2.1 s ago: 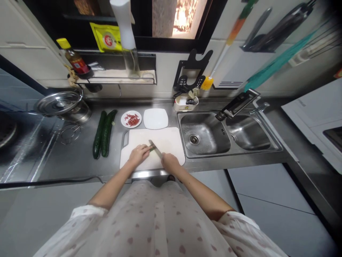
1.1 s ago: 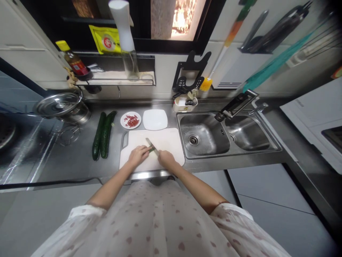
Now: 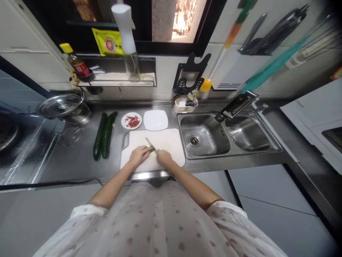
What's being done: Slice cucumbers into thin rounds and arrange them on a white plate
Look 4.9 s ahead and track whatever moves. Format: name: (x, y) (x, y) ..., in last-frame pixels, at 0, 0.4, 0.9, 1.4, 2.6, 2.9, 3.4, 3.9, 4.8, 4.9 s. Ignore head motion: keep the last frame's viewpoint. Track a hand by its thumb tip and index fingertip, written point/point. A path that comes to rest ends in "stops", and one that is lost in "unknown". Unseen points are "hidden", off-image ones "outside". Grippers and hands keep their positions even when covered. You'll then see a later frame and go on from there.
kitchen knife: (153, 148) (154, 149) (153, 147) (151, 145) (151, 145) (152, 146) (156, 151) (158, 155) (153, 148) (154, 149)
right hand: (159, 155)/(157, 154) (160, 156)/(158, 156) (159, 155)/(158, 154) (158, 153)/(157, 152) (158, 153)/(156, 151) (159, 154)/(157, 153) (163, 160)/(161, 159) (165, 163)/(163, 162) (160, 155)/(158, 154) (161, 157)/(159, 156)

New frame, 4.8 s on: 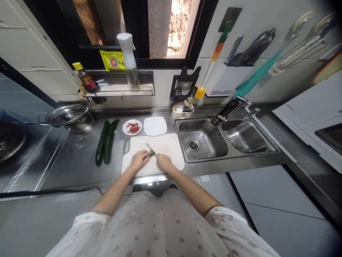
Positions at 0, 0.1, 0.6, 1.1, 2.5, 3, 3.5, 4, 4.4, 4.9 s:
kitchen knife: (153, 152) (154, 153) (160, 160) (161, 154) (162, 154) (163, 153) (162, 153) (161, 152) (158, 149) (155, 149)
green cucumber with a cut end: (150, 155) (149, 155) (150, 154) (149, 154) (141, 159) (141, 159) (141, 159) (144, 158) (149, 155) (149, 154)
left hand: (149, 156)/(152, 152) (149, 156)/(152, 152) (149, 156)/(152, 152) (148, 156)/(149, 151) (136, 143)/(135, 143) (132, 141)/(132, 138) (133, 140)/(134, 141) (140, 148)/(140, 148) (148, 153)/(149, 152) (149, 154)/(151, 152)
right hand: (160, 159)/(158, 158) (162, 161)/(160, 160) (167, 168)/(166, 167) (169, 160)/(168, 159) (173, 159)/(172, 155) (174, 159)/(172, 155) (173, 158)/(172, 156) (172, 157)/(171, 155) (166, 155)/(166, 156) (160, 155)/(161, 158)

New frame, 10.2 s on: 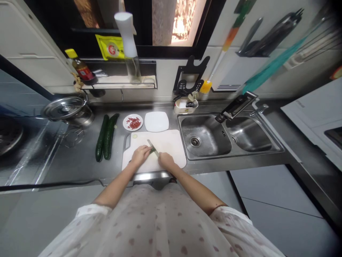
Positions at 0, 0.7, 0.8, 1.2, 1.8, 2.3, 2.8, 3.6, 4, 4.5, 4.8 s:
kitchen knife: (154, 149) (153, 147) (154, 149) (155, 150) (151, 145) (155, 150) (152, 146) (155, 149) (158, 154) (161, 155) (161, 153)
right hand: (161, 157)/(160, 157) (159, 156)/(158, 156) (160, 157)/(159, 157) (162, 158)/(160, 159) (157, 152)/(157, 152) (162, 158)/(161, 158) (158, 154)/(158, 153) (161, 157)/(160, 157) (165, 162)/(164, 163) (168, 163)/(167, 164) (168, 160)/(169, 160)

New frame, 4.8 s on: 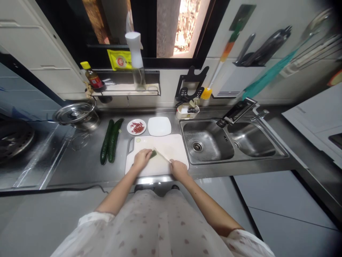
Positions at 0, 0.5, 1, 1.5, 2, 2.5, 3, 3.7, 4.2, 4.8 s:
kitchen knife: (164, 157) (164, 157) (165, 159) (166, 156) (167, 155) (166, 154) (167, 154) (165, 150) (160, 148) (157, 149)
green cucumber with a cut end: (152, 155) (147, 157) (145, 158) (145, 158) (145, 158) (145, 158) (145, 158) (149, 155) stops
thin cucumber slice: (156, 149) (158, 151) (158, 154) (143, 143) (140, 139) stops
left hand: (151, 152)/(153, 151) (154, 152)/(154, 148) (157, 153)/(157, 153) (143, 143)/(141, 143) (139, 140)/(139, 138) (138, 141)/(139, 138) (139, 140)/(139, 140) (148, 151)/(148, 151) (152, 152)/(154, 151) (152, 153)/(155, 151)
right hand: (171, 163)/(171, 164) (171, 162)/(169, 155) (171, 163)/(170, 157) (177, 163)/(176, 156) (177, 163)/(176, 156) (177, 162)/(175, 156) (177, 161)/(175, 156) (173, 157)/(172, 156) (165, 156)/(166, 158) (163, 156)/(162, 157)

